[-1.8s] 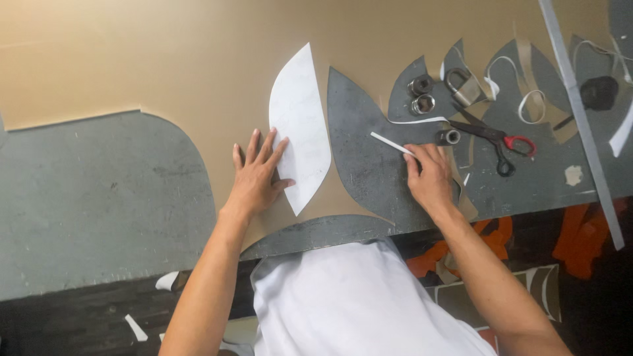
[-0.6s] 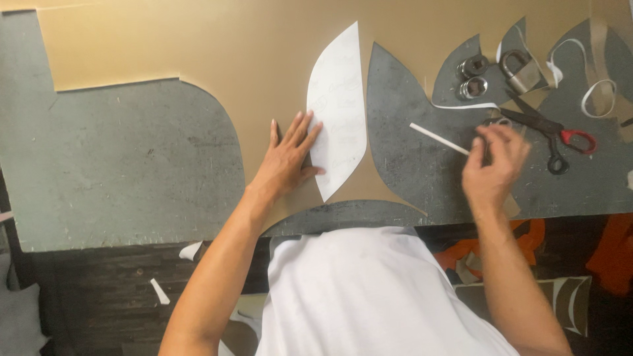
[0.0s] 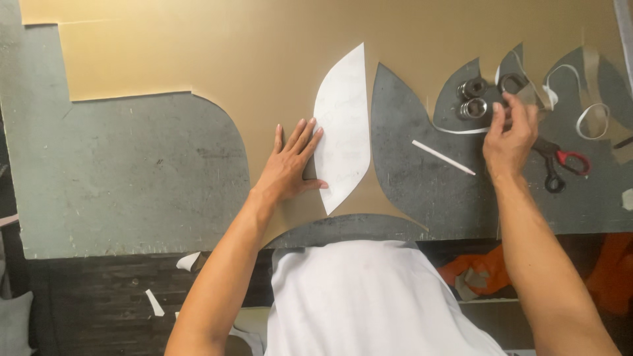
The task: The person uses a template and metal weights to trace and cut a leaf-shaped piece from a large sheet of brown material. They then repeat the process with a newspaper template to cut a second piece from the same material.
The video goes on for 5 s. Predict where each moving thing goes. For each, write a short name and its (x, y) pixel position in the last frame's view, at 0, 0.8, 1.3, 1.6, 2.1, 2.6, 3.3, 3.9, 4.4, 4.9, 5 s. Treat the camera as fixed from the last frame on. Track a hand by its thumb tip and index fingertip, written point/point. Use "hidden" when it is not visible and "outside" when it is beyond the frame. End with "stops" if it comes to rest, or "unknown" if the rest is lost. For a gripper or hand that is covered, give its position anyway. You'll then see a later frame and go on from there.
scissors with red and black handles: (549, 150) (549, 150) (549, 150) (549, 150) (549, 150) (531, 154) (426, 234) (353, 255) (351, 256) (347, 246) (346, 247)
dark metal socket weight: (471, 89) (408, 69) (349, 73) stops
wide chrome socket weight: (474, 109) (393, 91) (334, 114) (331, 123) (331, 123) (327, 123) (344, 116) stops
left hand: (324, 192)/(319, 128) (321, 183)/(315, 119) (320, 180)/(314, 115) (321, 180)/(314, 116) (318, 144)/(304, 109) (326, 138)/(320, 111) (312, 174)/(332, 162) (316, 206)/(339, 192) stops
right hand: (497, 105)/(506, 93) (400, 76)/(416, 67) (322, 110)/(374, 66) (335, 134)/(358, 112) (479, 151)/(498, 126) (540, 191)/(550, 163) (414, 277)/(411, 258) (345, 299)/(351, 286) (342, 298)/(351, 289) (336, 283)/(346, 278) (336, 285)/(345, 278)

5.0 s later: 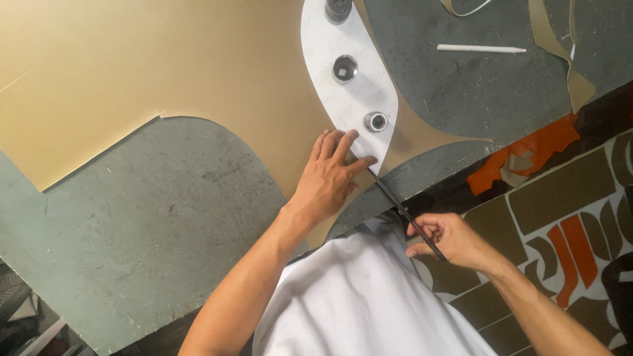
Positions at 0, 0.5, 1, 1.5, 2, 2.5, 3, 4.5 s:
scissors with red and black handles: (403, 211) (397, 207) (385, 199) (375, 183) (360, 162) (349, 135) (342, 118) (306, 58)
left hand: (356, 190)/(375, 158) (356, 194)/(365, 137) (357, 194)/(344, 155) (358, 193)/(342, 171) (347, 193)/(340, 172) (339, 184)/(339, 168) (332, 189)/(339, 171) (324, 199)/(319, 190)
right hand: (408, 255)/(413, 241) (395, 249)/(402, 235) (383, 241)/(389, 227) (369, 225)/(377, 213) (350, 204)/(358, 195) (339, 174)/(346, 169) (327, 151)/(335, 152) (277, 82)/(287, 94)

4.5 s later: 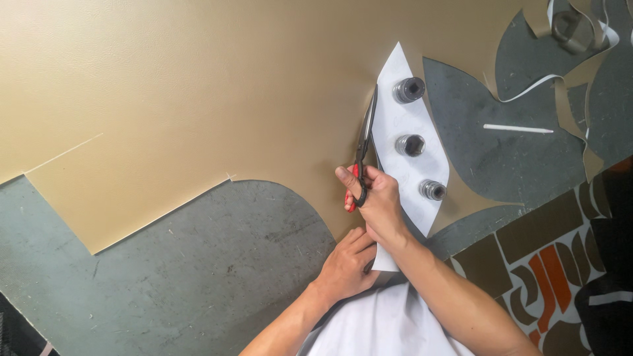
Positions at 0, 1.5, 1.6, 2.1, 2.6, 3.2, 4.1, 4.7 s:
scissors with red and black handles: (363, 148) (359, 103) (361, 99) (360, 200) (415, 309) (389, 271) (391, 270) (396, 258)
large sheet of brown material: (232, 89) (232, 89) (232, 89) (232, 89) (220, 102) (258, 103) stops
left hand: (373, 270)/(371, 262) (375, 257)/(382, 247) (375, 258)/(382, 249) (367, 256)/(366, 240) (295, 214)/(296, 189) (400, 215)/(422, 176) (397, 215)/(413, 180) (396, 214)/(416, 178)
right hand: (340, 171)/(343, 177) (337, 112)/(340, 130) (339, 110)/(341, 128) (351, 242)/(356, 234) (410, 344)/(413, 333) (366, 303)/(370, 296) (368, 298)/(374, 295) (373, 283)/(379, 278)

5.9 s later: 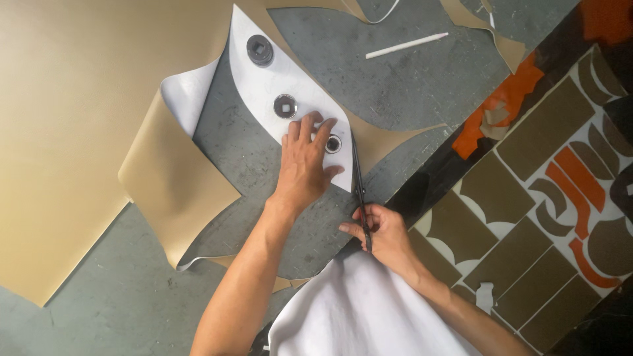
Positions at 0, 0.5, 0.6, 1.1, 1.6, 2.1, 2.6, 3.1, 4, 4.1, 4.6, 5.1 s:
scissors with red and black handles: (360, 193) (366, 181) (369, 178) (378, 167) (385, 148) (382, 138) (377, 128) (374, 117) (363, 106) (363, 105) (353, 92) (344, 84)
left hand: (340, 172)/(335, 121) (340, 169)/(338, 115) (341, 168)/(340, 113) (347, 159)/(340, 112) (353, 152)/(338, 107) (356, 145)/(336, 109) (291, 47)/(247, 5) (291, 45)/(266, 21) (291, 45)/(266, 23) (290, 46)/(265, 24) (289, 45)/(263, 24) (285, 44)/(260, 25)
right hand: (343, 227)/(356, 221) (352, 219)/(364, 214) (356, 217)/(367, 212) (374, 206)/(384, 199) (389, 193)/(398, 182) (385, 183)/(396, 171) (382, 172)/(392, 161) (379, 162)/(389, 151) (370, 150)/(381, 141) (367, 148)/(378, 138) (361, 138)/(371, 129) (353, 129)/(363, 120)

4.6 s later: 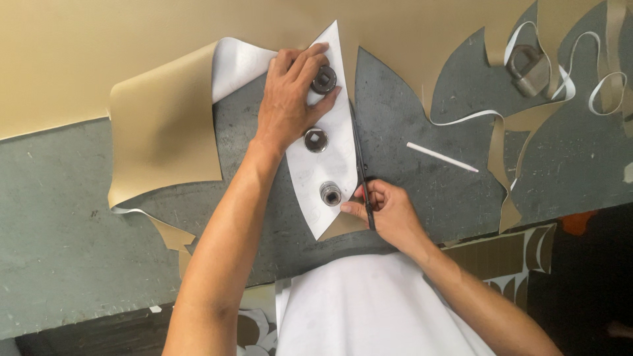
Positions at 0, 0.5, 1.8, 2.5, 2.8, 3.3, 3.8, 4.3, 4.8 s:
white marking pencil: (442, 157) (442, 157) (442, 157) (442, 157) (442, 157) (442, 157) (442, 157) (445, 158) (452, 149)
scissors with red and black handles: (363, 170) (360, 159) (350, 126) (347, 110) (345, 100) (347, 95) (505, 113) (525, 113) (525, 113)
dark metal socket weight: (323, 80) (323, 80) (323, 80) (323, 80) (323, 80) (323, 80) (333, 136) (329, 139) (396, 123)
left hand: (335, 93)/(325, 64) (333, 91)/(323, 63) (329, 87)/(315, 61) (328, 86)/(314, 60) (328, 87)/(314, 60) (327, 90)/(314, 65) (347, 147)/(330, 119) (346, 162)/(312, 127) (400, 131)/(386, 104)
right hand: (344, 209)/(356, 203) (342, 197)/(355, 192) (334, 164)/(346, 163) (329, 148)/(342, 147) (328, 138)/(340, 138) (332, 134)/(344, 134) (491, 164)/(530, 115) (446, 170)/(458, 144) (456, 174)/(461, 159)

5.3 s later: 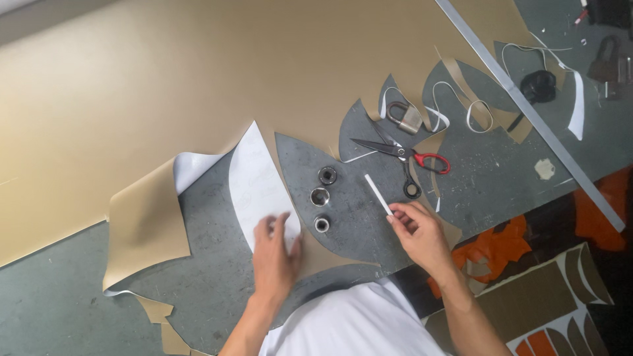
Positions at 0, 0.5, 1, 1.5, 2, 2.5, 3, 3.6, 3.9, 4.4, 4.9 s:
white marking pencil: (380, 197) (387, 196) (407, 219) (389, 249) (328, 260) (302, 271) (310, 265) (315, 254) (297, 241) (301, 229) (298, 214)
white leaf-shaped template with tan back: (261, 193) (261, 200) (282, 240) (273, 209) (242, 236) (229, 228) (227, 220) (231, 219) (234, 221) (233, 221) (229, 227)
brown leaf-shaped piece: hidden (276, 267) (266, 257) (256, 246) (245, 233) stops
left hand: (304, 236)/(289, 209) (269, 246)/(262, 237) (267, 225)/(278, 216) (300, 266)/(282, 256) (224, 275)/(231, 269) (283, 291)/(256, 245) (284, 292)/(256, 243) (282, 290)/(255, 241) (283, 298)/(253, 237) (285, 296)/(252, 236) (285, 293)/(249, 243)
right hand: (391, 220)/(390, 208) (388, 220)/(385, 207) (386, 239)/(383, 232) (366, 262)/(366, 255) (305, 268)/(293, 255) (273, 282)/(265, 274) (288, 277)/(277, 271) (291, 263)/(285, 258) (271, 247)/(265, 241) (280, 248)/(274, 245) (277, 215)/(274, 206)

